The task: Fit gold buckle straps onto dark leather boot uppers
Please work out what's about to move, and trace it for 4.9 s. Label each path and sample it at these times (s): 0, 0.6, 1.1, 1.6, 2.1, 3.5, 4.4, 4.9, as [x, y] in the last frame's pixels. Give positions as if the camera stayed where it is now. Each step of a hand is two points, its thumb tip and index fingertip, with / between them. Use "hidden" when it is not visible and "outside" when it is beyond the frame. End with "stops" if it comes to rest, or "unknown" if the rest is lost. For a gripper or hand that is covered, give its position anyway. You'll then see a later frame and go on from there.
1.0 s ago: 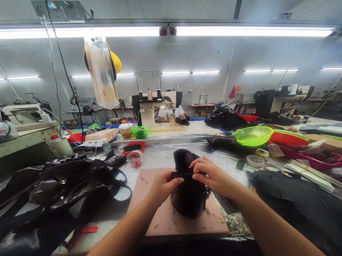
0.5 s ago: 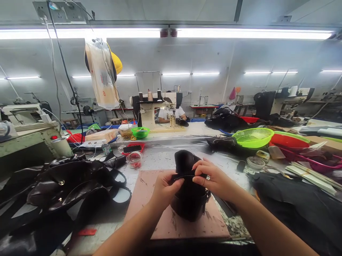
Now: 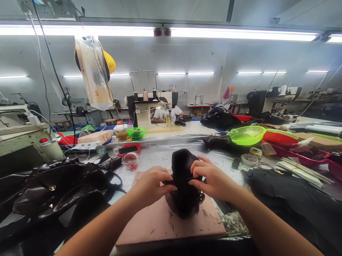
black leather boot upper with gold buckle strap: [185, 187] [190, 203] [189, 207] [187, 212] [183, 213] [190, 207] [208, 211] [203, 203]
left hand: [176, 188]/[175, 188] [177, 193]/[175, 196] [170, 197]/[181, 197] [166, 206]/[181, 206] [173, 208]/[183, 207] [187, 192]/[193, 187] [190, 182]/[198, 176] unknown
right hand: [191, 181]/[199, 184] [190, 192]/[200, 194] [189, 193]/[200, 196] [197, 202]/[206, 197] [194, 198]/[201, 199] [198, 180]/[205, 182] [195, 176]/[192, 170] [192, 200]/[190, 189]

